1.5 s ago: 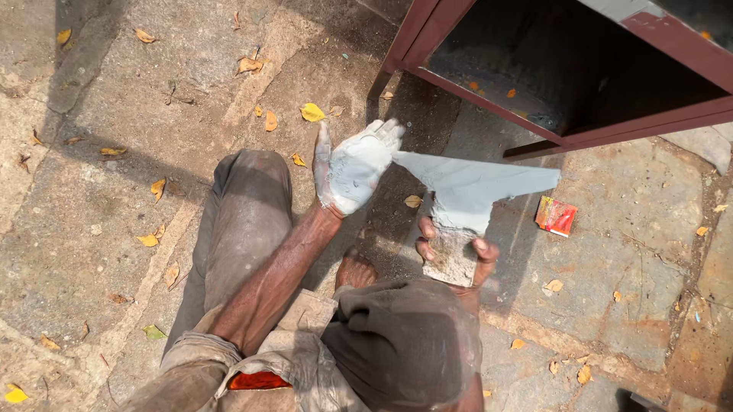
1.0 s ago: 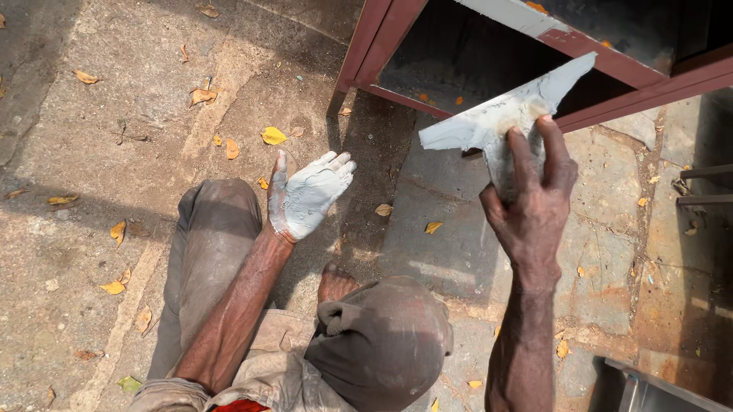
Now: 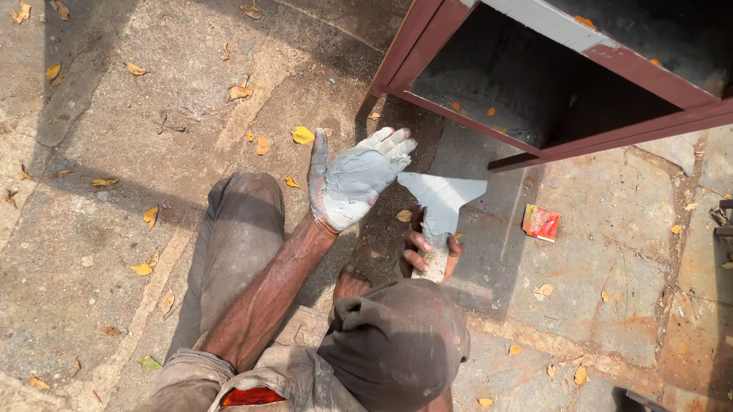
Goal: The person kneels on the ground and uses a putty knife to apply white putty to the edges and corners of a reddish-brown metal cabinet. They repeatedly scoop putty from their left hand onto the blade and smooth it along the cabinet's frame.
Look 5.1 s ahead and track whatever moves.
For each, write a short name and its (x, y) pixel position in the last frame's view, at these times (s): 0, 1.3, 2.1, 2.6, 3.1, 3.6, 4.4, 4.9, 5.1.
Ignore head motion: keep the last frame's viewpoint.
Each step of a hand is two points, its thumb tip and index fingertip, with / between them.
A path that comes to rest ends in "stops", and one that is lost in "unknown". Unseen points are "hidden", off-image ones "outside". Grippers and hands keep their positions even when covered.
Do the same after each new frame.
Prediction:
wide putty knife: (440, 212) (579, 92) (579, 86) (573, 141) (611, 109) (620, 123) (577, 158) (634, 127) (636, 117)
lump of white putty: (357, 177) (320, 216) (322, 222) (326, 222) (319, 223) (327, 225) (368, 211) (358, 211) (343, 216)
left hand: (308, 127)/(390, 125) (316, 182)/(337, 197) (319, 185)/(339, 203) (324, 185)/(345, 203) (316, 188)/(339, 204) (329, 187)/(344, 205) (370, 171)/(391, 186) (357, 171)/(379, 185) (339, 178)/(361, 192)
right hand: (455, 249)/(439, 213) (518, 108)/(575, 110) (512, 118)/(573, 105) (519, 157)/(576, 156) (552, 122)/(611, 128) (555, 141)/(622, 142) (523, 171)/(583, 167) (572, 140)/(638, 143) (570, 134)/(635, 135)

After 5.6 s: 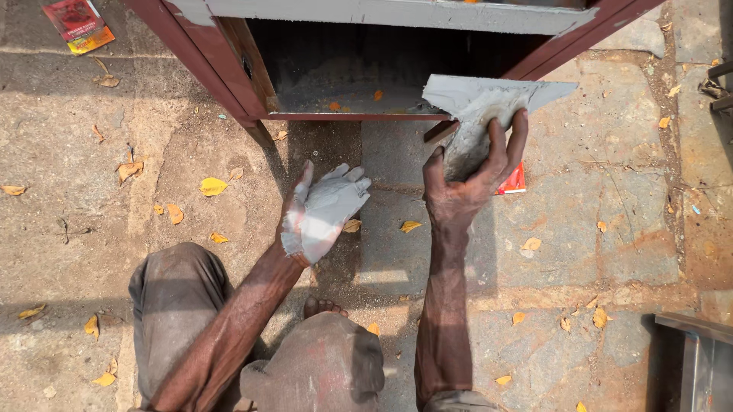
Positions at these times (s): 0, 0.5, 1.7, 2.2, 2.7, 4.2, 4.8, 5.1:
wide putty knife: (486, 111) (350, 234) (478, 43) (448, 75) (386, 228) (423, 193) (358, 172) (237, 117)
lump of white putty: (329, 209) (325, 210) (256, 265) (264, 265) (316, 218) (291, 222) (218, 257) (186, 277)
left hand: (305, 168)/(344, 170) (280, 177)/(330, 159) (223, 239)/(264, 228) (236, 233)/(272, 222) (261, 183)/(325, 169) (240, 192)/(302, 168) (166, 230)/(223, 202) (123, 260)/(184, 226)
right hand: (441, 155)/(496, 124) (355, 284)/(360, 237) (427, 115)/(478, 71) (414, 127)/(458, 90) (377, 281)/(377, 225) (440, 237)/(416, 187) (329, 211)/(361, 176) (201, 156)/(250, 111)

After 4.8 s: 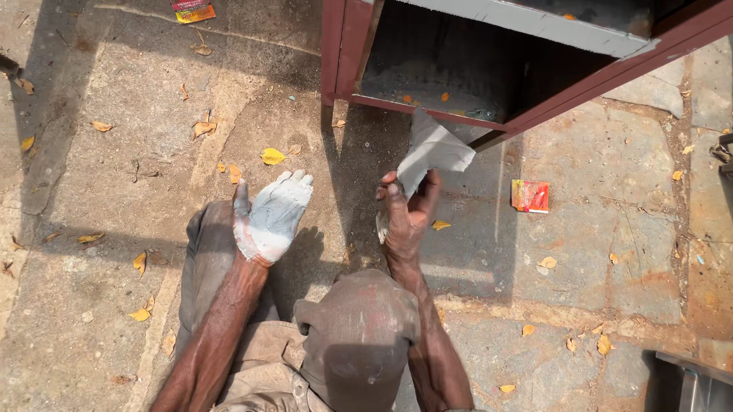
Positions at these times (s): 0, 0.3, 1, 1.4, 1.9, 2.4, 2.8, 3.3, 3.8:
wide putty knife: (424, 158) (355, 84) (572, 91) (462, 190) (373, 208) (352, 221) (379, 179) (325, 209) (337, 213)
lump of white putty: (275, 217) (240, 231) (242, 233) (297, 201) (357, 171) (341, 203) (374, 161) (308, 196) (332, 202)
left hand: (236, 184)/(290, 169) (192, 203)/(248, 185) (200, 206)/(251, 191) (269, 169)/(315, 161) (360, 140)/(374, 153) (267, 99)/(330, 76) (265, 100)/(312, 109) (268, 167)/(317, 150) (342, 161)/(341, 172)
right hand: (392, 187)/(423, 163) (318, 111)/(366, 82) (521, 112)/(570, 100) (463, 216)/(462, 188) (394, 218)/(369, 193) (383, 224)/(337, 210) (402, 205)/(377, 178) (333, 251)/(330, 204) (353, 263)/(353, 210)

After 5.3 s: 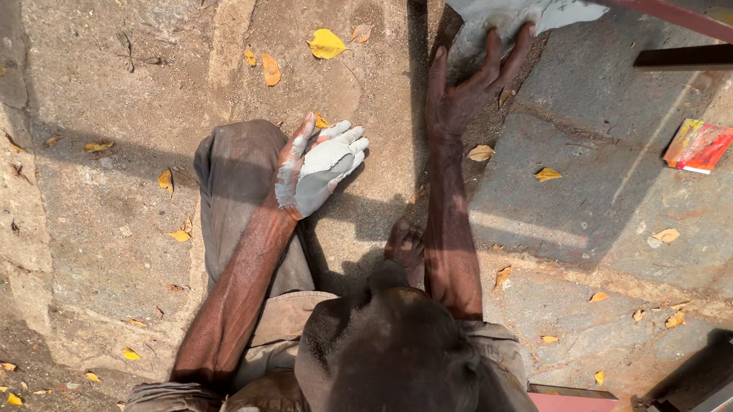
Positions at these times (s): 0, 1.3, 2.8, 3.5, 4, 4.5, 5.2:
wide putty knife: (498, 21) (441, 157) (540, 25) (530, 36) (541, 14) (515, 69) (439, 169)
lump of white putty: (323, 169) (402, 124) (323, 173) (329, 172) (327, 171) (337, 159) (390, 131)
left hand: (305, 120)/(348, 125) (411, 80)/(419, 66) (308, 128)/(343, 129) (317, 129)/(348, 132) (315, 127)/(346, 130) (316, 110)/(351, 104) (324, 98)/(397, 51)
right hand: (448, 37)/(506, 25) (437, 201)/(443, 145) (475, 43)/(537, 36) (474, 64)/(530, 58) (469, 38)/(530, 28) (457, 103)/(522, 86) (436, 229)/(451, 169)

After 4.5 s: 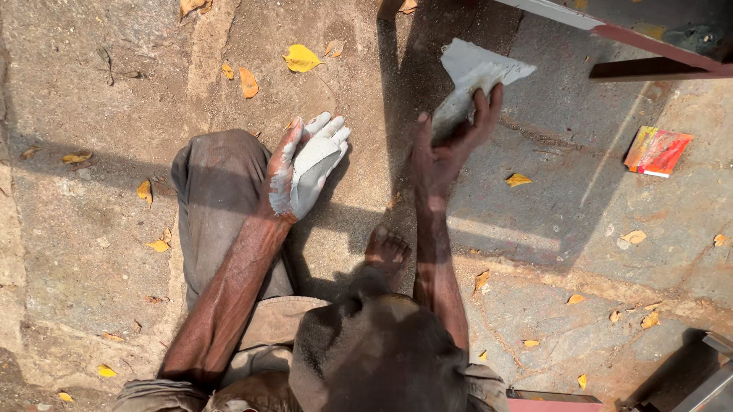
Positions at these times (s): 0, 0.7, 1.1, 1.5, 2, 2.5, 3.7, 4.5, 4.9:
wide putty knife: (475, 80) (410, 175) (549, 83) (480, 57) (480, 180) (428, 188) (542, 71) (560, 70) (582, 100)
lump of white putty: (314, 167) (359, 138) (325, 147) (323, 160) (356, 159) (412, 155) (320, 189) (326, 190) (330, 193)
left hand: (291, 120)/(327, 115) (293, 107)/(362, 64) (280, 117)/(330, 94) (292, 131)/(336, 115) (296, 116)/(379, 94) (426, 102)/(451, 111) (302, 145)/(340, 151) (311, 147)/(344, 153) (317, 147)/(349, 156)
right hand: (425, 113)/(483, 96) (410, 233)/(421, 175) (531, 147)/(556, 96) (494, 108)/(480, 66) (499, 226)/(470, 181) (432, 246)/(439, 192) (503, 70)/(553, 74) (519, 77)/(574, 77) (526, 114)/(579, 113)

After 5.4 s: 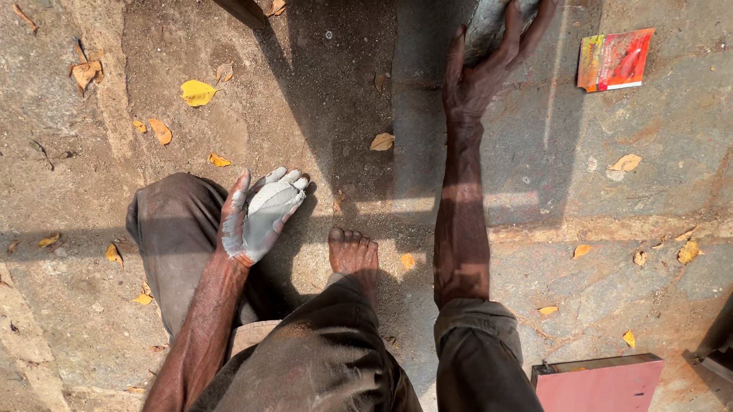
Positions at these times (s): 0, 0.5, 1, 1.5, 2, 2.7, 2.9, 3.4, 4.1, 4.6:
wide putty knife: (493, 17) (505, 4) outside (469, 92) (305, 176) (386, 142) (320, 165) (392, 108) (386, 103) (294, 219)
lump of white putty: (273, 208) (281, 209) (281, 207) (294, 170) (297, 127) (309, 163) (312, 144) (233, 169) (243, 202) (272, 137)
left hand: (240, 173)/(283, 170) (252, 169)/(293, 169) (252, 172)/(294, 171) (254, 136)/(295, 117) (236, 124)/(293, 85) (249, 124)/(307, 115) (251, 120)/(312, 95) (161, 154)/(220, 105) (181, 186)/(238, 153) (195, 103)/(252, 77)
right hand: (463, 28)/(515, 16) (462, 39)/(507, 26) (437, 28)/(481, 13) (446, 139)/(479, 93) (333, 230)/(322, 177) (413, 187)/(382, 146) (328, 223)/(323, 163) (401, 163)/(401, 106) (369, 143)/(399, 98) (322, 260)/(305, 214)

